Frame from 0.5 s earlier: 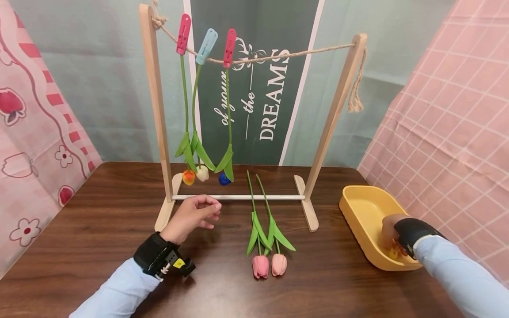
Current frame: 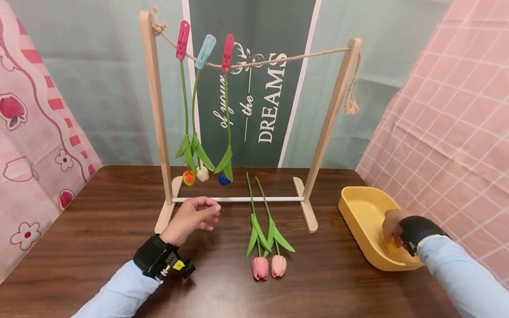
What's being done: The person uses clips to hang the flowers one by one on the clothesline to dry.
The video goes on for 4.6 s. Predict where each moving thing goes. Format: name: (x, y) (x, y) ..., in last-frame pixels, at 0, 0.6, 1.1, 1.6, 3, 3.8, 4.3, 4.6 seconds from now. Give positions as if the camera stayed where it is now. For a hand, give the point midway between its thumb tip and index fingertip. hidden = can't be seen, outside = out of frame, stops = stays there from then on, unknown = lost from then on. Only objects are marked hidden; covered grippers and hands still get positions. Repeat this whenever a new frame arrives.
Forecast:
yellow clothespin: hidden (391, 226) (375, 204) (343, 193) (306, 194) stops
left hand: (222, 210) (222, 209) (221, 210) (223, 210) (239, 211) (256, 211) (261, 213) (262, 214)

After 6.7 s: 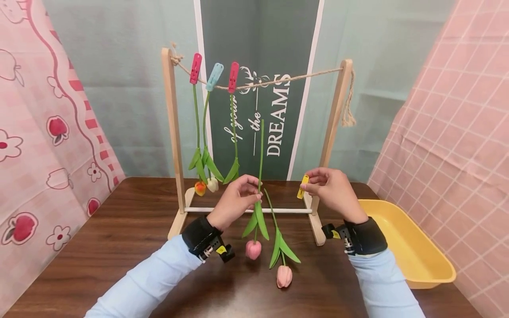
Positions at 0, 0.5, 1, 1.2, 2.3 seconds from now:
pink tulip: (258, 198) (258, 179) (256, 166) (255, 163) (253, 158)
yellow clothespin: (303, 186) (299, 157) (293, 131) (288, 115) (254, 70)
left hand: (266, 192) (265, 176) (263, 164) (263, 161) (261, 156)
right hand: (310, 183) (306, 153) (301, 125) (297, 108) (262, 61)

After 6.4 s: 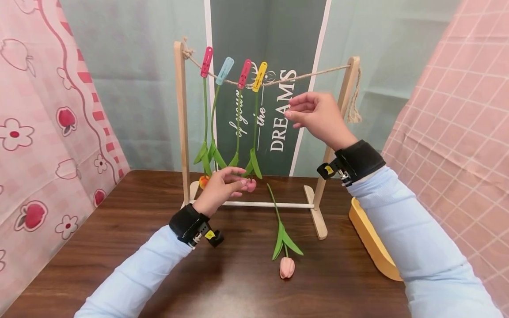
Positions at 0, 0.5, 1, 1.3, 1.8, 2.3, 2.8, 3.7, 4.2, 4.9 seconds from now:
left hand: (250, 179) (251, 192) (253, 204) (252, 209) (251, 215) (249, 219) stops
right hand: (292, 108) (302, 129) (319, 148) (329, 161) (352, 183) (374, 204) (381, 232) unknown

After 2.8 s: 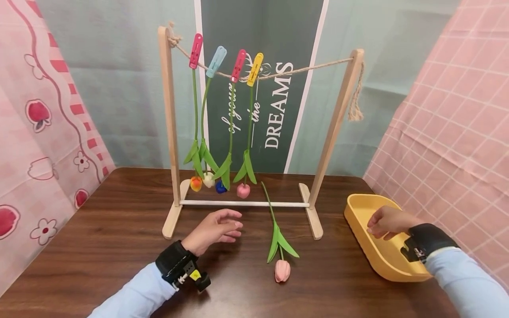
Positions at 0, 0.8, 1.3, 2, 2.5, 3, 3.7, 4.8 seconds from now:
left hand: (243, 223) (242, 222) (242, 222) (242, 222) (242, 222) (241, 221) (257, 220) (284, 221)

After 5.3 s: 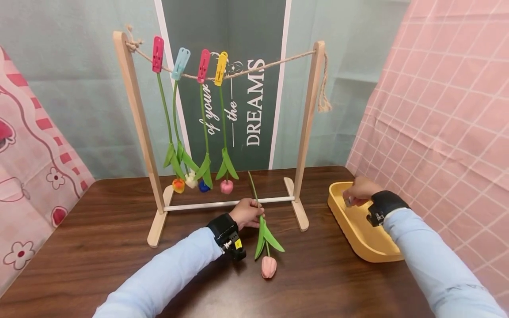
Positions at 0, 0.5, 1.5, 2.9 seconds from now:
pale peach tulip: (262, 224) (261, 220) (256, 198) hidden
gray clothespin: (349, 201) (352, 177) (335, 131) hidden
left hand: (268, 212) (270, 207) (268, 189) unknown
right hand: (353, 199) (360, 177) (343, 128) unknown

